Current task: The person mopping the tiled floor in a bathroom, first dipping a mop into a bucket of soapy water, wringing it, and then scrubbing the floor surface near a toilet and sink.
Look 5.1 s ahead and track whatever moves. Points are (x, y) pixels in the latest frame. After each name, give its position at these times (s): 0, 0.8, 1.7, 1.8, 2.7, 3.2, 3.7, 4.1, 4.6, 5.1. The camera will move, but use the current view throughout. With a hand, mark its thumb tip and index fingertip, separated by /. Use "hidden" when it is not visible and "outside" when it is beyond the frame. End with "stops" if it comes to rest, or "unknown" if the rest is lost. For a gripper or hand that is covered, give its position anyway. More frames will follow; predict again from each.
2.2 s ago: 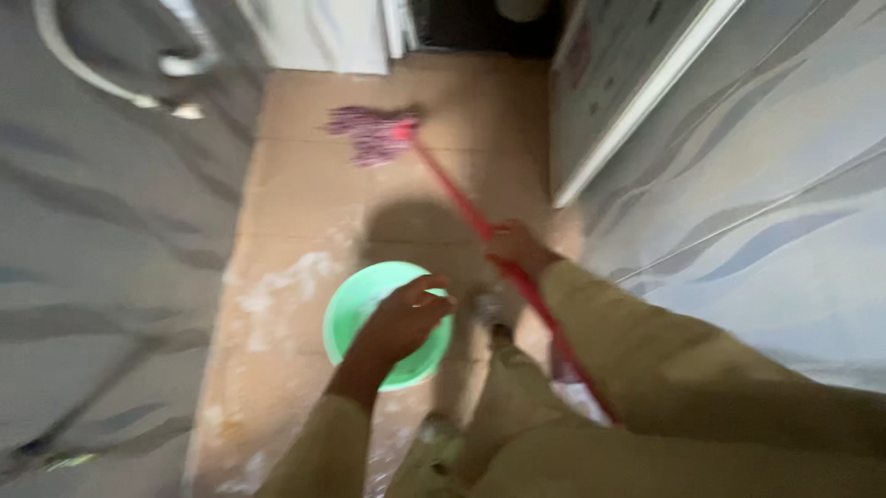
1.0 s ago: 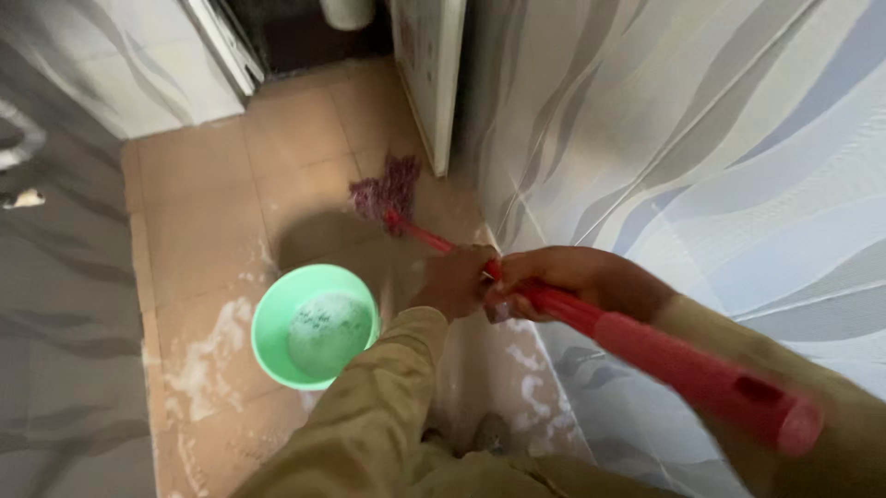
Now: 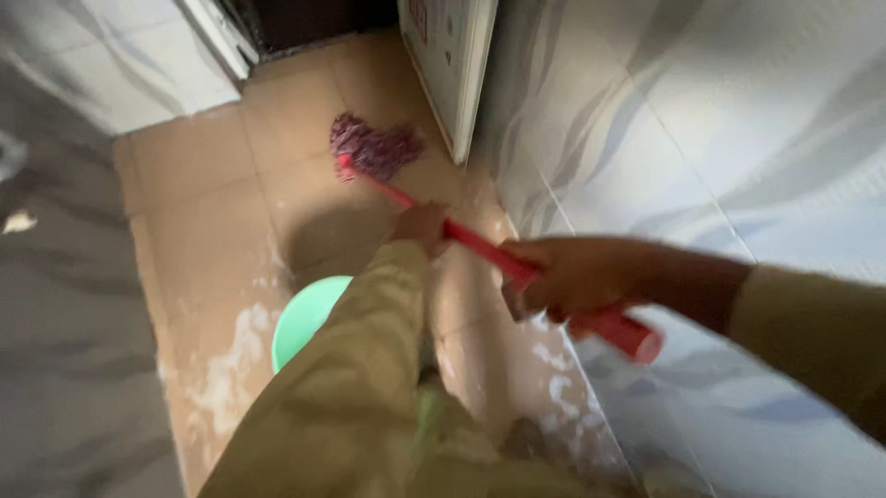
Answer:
red-handled string mop: (446, 227) (340, 236) (563, 267) (545, 273) (289, 242) (285, 144) (307, 271) (273, 253) (179, 200) (124, 221)
left hand: (448, 234)/(445, 221) (378, 233)/(354, 249) (559, 280)/(549, 271) (539, 286)/(534, 276) (311, 249)/(305, 242) (308, 166)/(296, 162) (331, 302)/(320, 309) (312, 302)/(309, 304) (229, 219)/(213, 233) (161, 217)/(152, 228)
right hand: (517, 315)/(493, 274) (466, 218)/(427, 199) (770, 397)/(708, 334) (736, 389)/(678, 319) (418, 205)/(361, 186) outside (340, 125)/(327, 150) (290, 88)/(281, 116) (145, 26)/(139, 42) (106, 102)/(108, 118)

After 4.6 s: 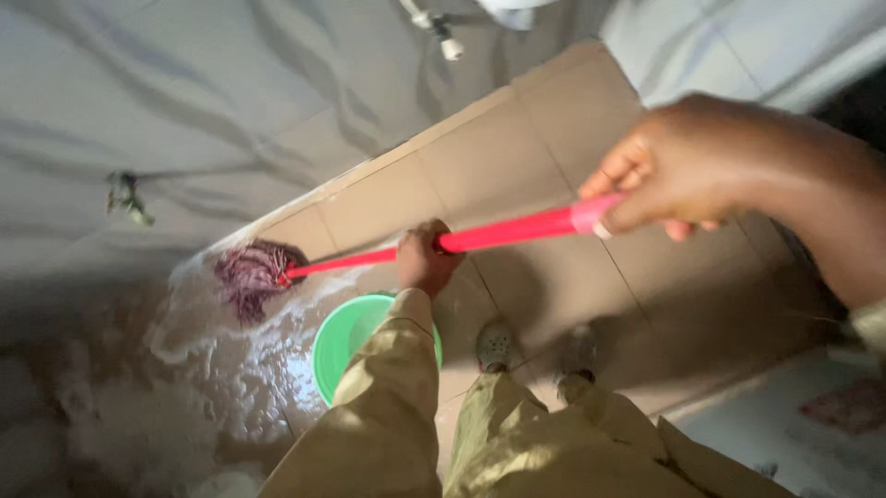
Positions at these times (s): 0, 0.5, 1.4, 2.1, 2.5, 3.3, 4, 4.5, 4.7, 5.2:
red-handled string mop: (443, 243) (352, 275) (365, 325) (375, 251) (452, 196) (632, 114) (307, 304) (401, 325) (507, 321) (707, 382)
left hand: (462, 254)/(447, 240) (413, 243)/(397, 241) (403, 265)/(355, 245) (428, 162)/(412, 165) (452, 175)/(419, 175) (624, 120)/(627, 106) (320, 300)/(307, 290) (414, 291)/(391, 267) (495, 274)/(495, 247) (669, 305)/(685, 284)
right hand: (605, 235)/(598, 207) (456, 261)/(443, 259) (440, 369)/(420, 348) (474, 178)/(441, 153) (630, 115)/(588, 95) outside (381, 336)/(358, 312) (536, 385)/(515, 352) (719, 446)/(717, 381) outside

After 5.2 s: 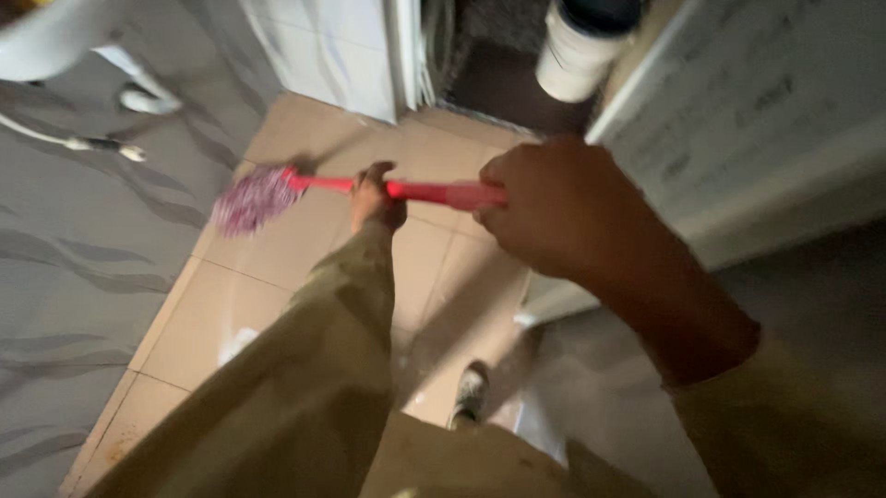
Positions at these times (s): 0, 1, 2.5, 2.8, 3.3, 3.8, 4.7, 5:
red-handled string mop: (393, 190) (306, 196) (310, 253) (312, 211) (443, 170) (348, 116) (505, 208) (610, 251)
left hand: (398, 185)/(392, 164) (340, 210)/(329, 201) (325, 267)/(323, 256) (344, 216)/(335, 212) (470, 189)/(462, 179) (385, 181)/(378, 119) (516, 198)/(519, 181) (618, 235)/(616, 230)
right hand: (476, 216)/(495, 206) (356, 264)/(355, 242) (440, 206)/(437, 202) (422, 207)/(430, 195) (517, 198)/(540, 168) (399, 150)/(396, 142) (594, 263)/(600, 277) (700, 348)/(709, 360)

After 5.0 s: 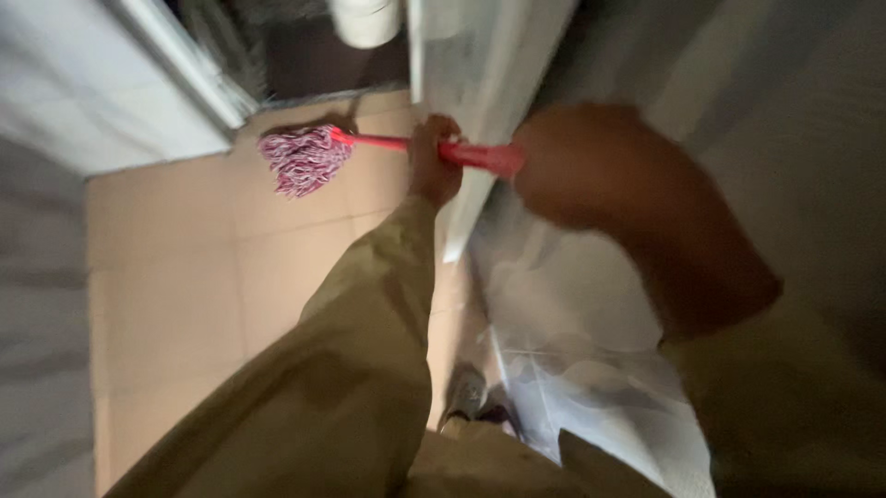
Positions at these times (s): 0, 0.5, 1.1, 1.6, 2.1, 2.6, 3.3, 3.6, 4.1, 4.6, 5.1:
red-handled string mop: (448, 152) (469, 200) (312, 292) (364, 200) (447, 182) (422, 203) (282, 292) (255, 283) (165, 279) (111, 206) (77, 164)
left hand: (461, 139)/(456, 136) (490, 226)/(487, 216) (346, 283)/(334, 285) (393, 183)/(376, 182) (467, 176)/(463, 179) (436, 215)/(445, 205) (312, 296)/(310, 283) (282, 278)/(278, 270) (213, 267)/(196, 257) (167, 201)/(167, 220) (141, 165)/(140, 176)
right hand: (532, 184)/(547, 189) (577, 281)/(589, 250) (420, 348)/(402, 297) (468, 228)/(456, 194) (514, 263)/(521, 248) (531, 256)/(537, 230) (343, 289)/(346, 272) (305, 278)/(316, 270) (178, 286)/(156, 239) (36, 158)/(43, 158) outside/(4, 74)

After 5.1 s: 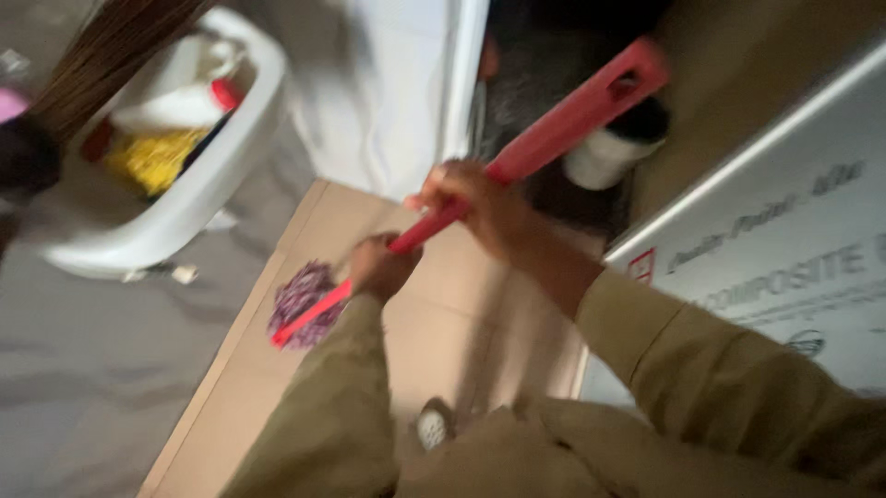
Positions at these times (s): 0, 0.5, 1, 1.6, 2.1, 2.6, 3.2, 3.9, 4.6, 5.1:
red-handled string mop: (400, 245) (361, 236) (416, 198) (464, 438) (481, 404) (487, 284) (537, 424) (443, 252) (350, 186) (390, 392)
left hand: (421, 244)/(411, 248) (385, 233)/(370, 237) (420, 205)/(406, 211) (453, 426)/(439, 443) (446, 409)/(447, 422) (446, 317)/(458, 319) (485, 453)/(510, 452) (423, 327)/(427, 319) (337, 225)/(329, 227) (396, 379)/(386, 400)
right hand: (440, 169)/(432, 192) (391, 112)/(384, 152) (441, 37)/(437, 64) (459, 343)/(470, 355) (471, 306)/(483, 311) (440, 205)/(454, 211) (534, 343)/(527, 359) (418, 137)/(428, 135) (309, 23)/(339, 46) (372, 295)/(420, 291)

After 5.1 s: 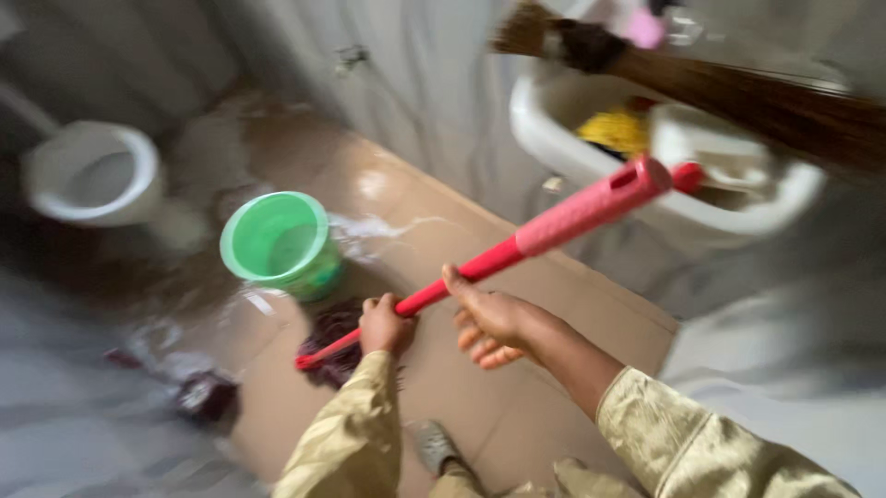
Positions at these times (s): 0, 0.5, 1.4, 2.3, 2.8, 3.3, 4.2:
red-handled string mop: (406, 307) (354, 286) (341, 357) (254, 279) (314, 248) (314, 280) (334, 190)
left hand: (414, 315)/(400, 303) (377, 293)/(351, 281) (302, 360)/(299, 363) (244, 271)/(256, 272) (307, 235)/(309, 246) (332, 283)/(344, 299) (328, 259)/(334, 267)
right hand: (453, 270)/(457, 325) (333, 276)/(345, 266) (310, 350)/(320, 359) (243, 278)/(254, 279) (309, 242)/(315, 234) (326, 283)/(310, 264) (343, 185)/(345, 185)

